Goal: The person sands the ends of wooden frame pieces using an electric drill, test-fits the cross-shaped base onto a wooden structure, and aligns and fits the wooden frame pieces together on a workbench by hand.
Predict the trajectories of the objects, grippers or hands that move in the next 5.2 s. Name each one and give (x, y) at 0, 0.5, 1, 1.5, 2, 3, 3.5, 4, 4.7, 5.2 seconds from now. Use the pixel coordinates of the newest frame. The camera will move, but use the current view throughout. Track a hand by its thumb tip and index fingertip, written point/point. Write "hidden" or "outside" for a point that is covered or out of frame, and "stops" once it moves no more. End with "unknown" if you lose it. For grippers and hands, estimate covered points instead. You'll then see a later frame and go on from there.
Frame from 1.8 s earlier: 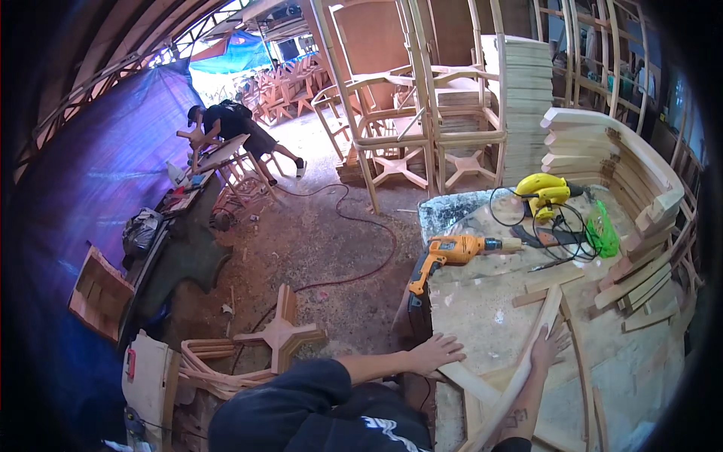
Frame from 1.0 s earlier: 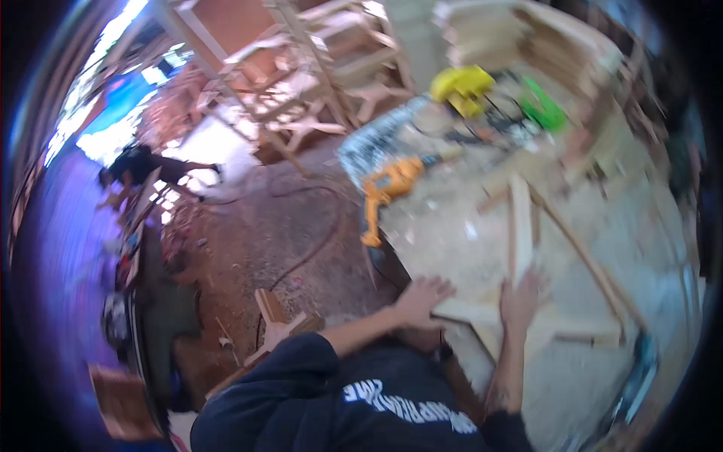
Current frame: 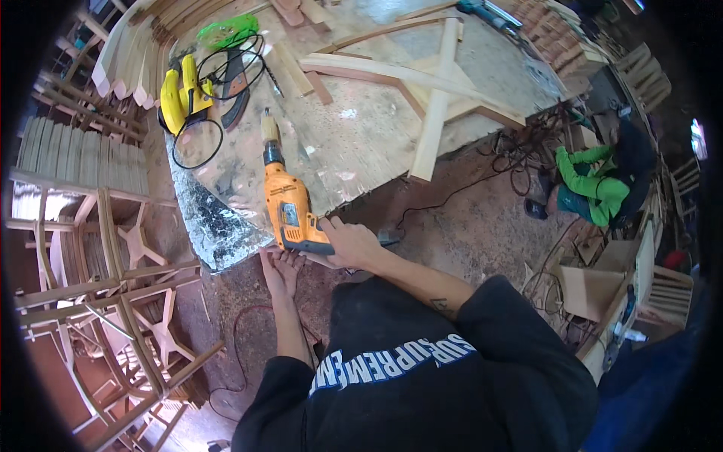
orange electric drill: (287, 205) (384, 302) (399, 295) (397, 290) (399, 280) (396, 284) (397, 280) (399, 277) (398, 286) (401, 275)
left hand: (261, 247)/(284, 240) (378, 297)/(381, 285) (396, 287)/(397, 277) (396, 280)/(397, 273) (398, 275)/(397, 269) stops
right hand: (330, 257)/(328, 227) (393, 346)/(404, 322) (393, 341)/(414, 319) (392, 338)/(412, 318) (391, 333)/(409, 314) stops

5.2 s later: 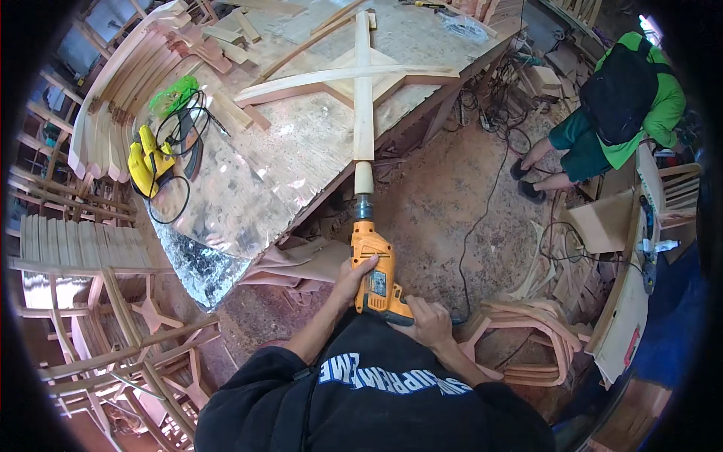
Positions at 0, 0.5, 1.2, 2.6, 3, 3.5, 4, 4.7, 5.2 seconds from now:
orange electric drill: (372, 258) (370, 252) (371, 250) (498, 89) (495, 82) (504, 92) (500, 92) (496, 97) (496, 98)
left hand: (374, 257)/(377, 256) (371, 251)/(377, 250) (371, 248)/(378, 248) (512, 92)/(500, 85) (512, 80)/(494, 78) (510, 89)/(501, 93) (504, 89)/(494, 93) (497, 95)/(490, 99) (495, 93)/(488, 98)
right hand: (391, 323)/(407, 298) (391, 317)/(407, 292) (391, 316)/(406, 290) (531, 129)/(529, 108) (534, 99)/(519, 82) (532, 89)/(515, 79) (526, 87)/(511, 78) (526, 93)/(512, 83) (523, 93)/(509, 84)

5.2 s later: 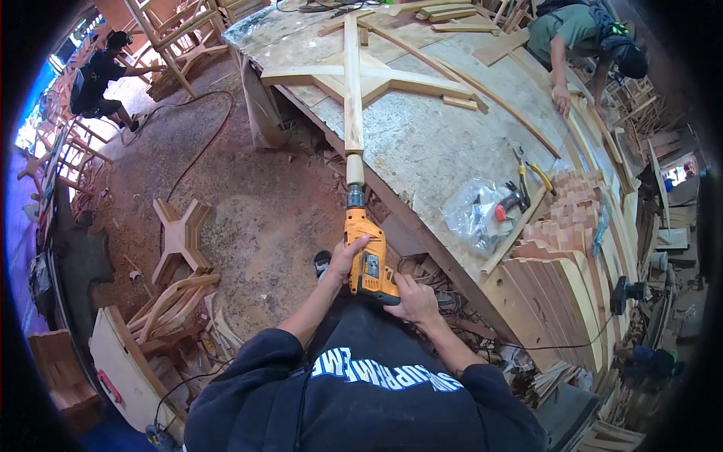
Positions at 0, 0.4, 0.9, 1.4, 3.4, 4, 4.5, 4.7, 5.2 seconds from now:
orange electric drill: (364, 243) (364, 244) (365, 244) (365, 241) (365, 236) (364, 234) (411, 220) (425, 202) (454, 182)
left hand: (366, 238)/(369, 238) (363, 239)/(367, 239) (366, 243)/(369, 243) (367, 239)/(370, 239) (365, 227)/(368, 232) (363, 225)/(368, 229) (410, 218)/(414, 220) (417, 216)/(418, 215) (370, 250)/(369, 243)
right hand: (385, 306)/(396, 279) (385, 305)/(397, 279) (386, 311)/(397, 286) (387, 307)/(396, 277) (385, 301)/(396, 272) (384, 299)/(395, 274) (406, 290)/(428, 261) (413, 265)/(436, 242) (429, 234)/(457, 215)

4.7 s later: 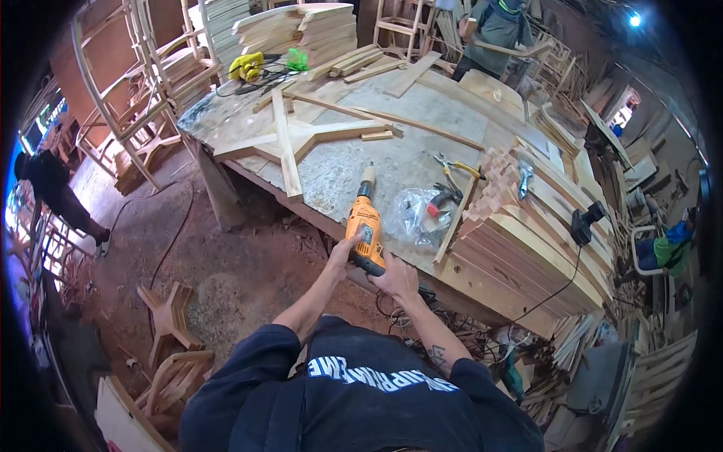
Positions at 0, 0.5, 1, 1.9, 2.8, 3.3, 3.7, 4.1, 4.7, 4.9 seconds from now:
orange electric drill: (364, 221) (385, 198) (388, 200) (388, 200) (388, 200) hidden hidden hidden hidden hidden
wooden cross-shaped base: (284, 137) (284, 137) (284, 137) (292, 141) (290, 143) (263, 102) (174, 122) (66, 220) (63, 360) hidden
left hand: (361, 235)/(364, 237) (332, 278)/(332, 276) (254, 375)/(257, 382) (223, 186)/(229, 191) (215, 156)/(223, 163) (192, 140)/(196, 144) (151, 184)/(146, 189) (125, 262)/(98, 268) (115, 377)/(100, 386) (82, 393)/(76, 405)
right hand: (370, 278)/(385, 254) (378, 249)/(397, 226) (307, 287)/(315, 274) (285, 132)/(302, 123) (281, 122)/(294, 116) (266, 91)/(279, 87) (171, 88)/(183, 70) (56, 177)/(58, 180) unknown

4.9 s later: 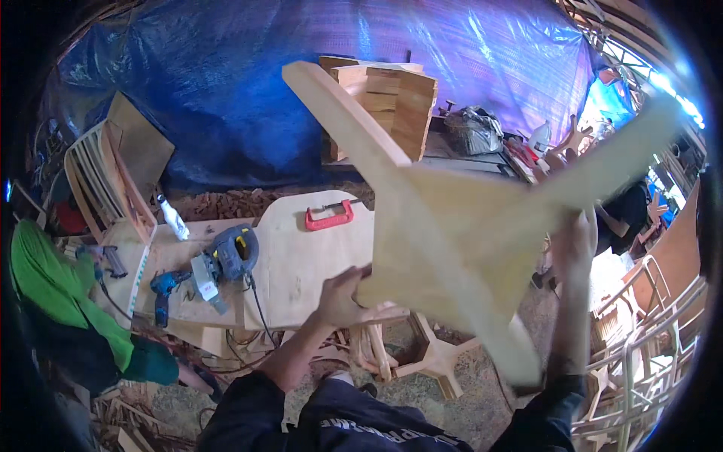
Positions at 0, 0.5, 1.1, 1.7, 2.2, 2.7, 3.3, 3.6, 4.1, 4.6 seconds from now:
wooden cross-shaped base: (454, 251) (393, 111) (379, 64) (377, 62) (373, 53) (380, 59) (384, 57) (385, 63) (404, 93) hidden
left hand: (383, 301)/(374, 265) (358, 160)/(344, 146) (345, 80)/(338, 68) (342, 73)/(339, 63) (338, 68)/(336, 60) (341, 56)/(328, 55) (340, 73)/(331, 68) (329, 72)/(320, 70) (319, 257)/(314, 255) (291, 408)/(290, 400)
right hand: (553, 245)/(555, 195) (458, 188)/(474, 168) (428, 79)/(436, 75) (426, 84)/(432, 74) (420, 74)/(429, 64) (422, 75)/(432, 66) (427, 81)/(435, 67) (421, 86)/(432, 73) (437, 392)/(439, 399) (403, 363)/(404, 372)

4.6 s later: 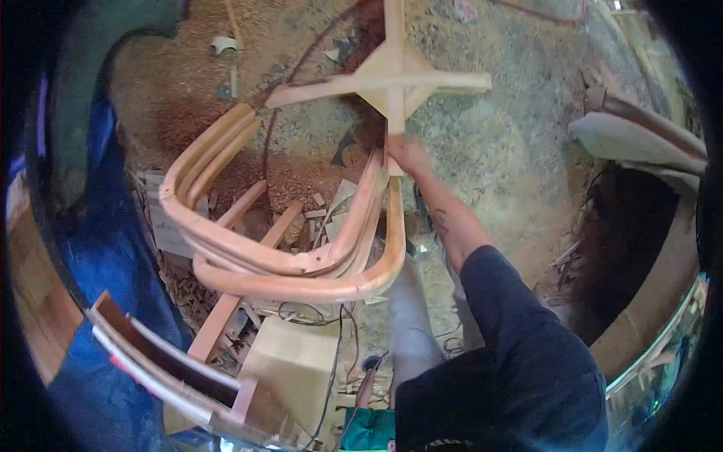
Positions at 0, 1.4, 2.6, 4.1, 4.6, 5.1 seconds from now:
wooden cross-shaped base: (395, 80) hidden (660, 372) (651, 356) stops

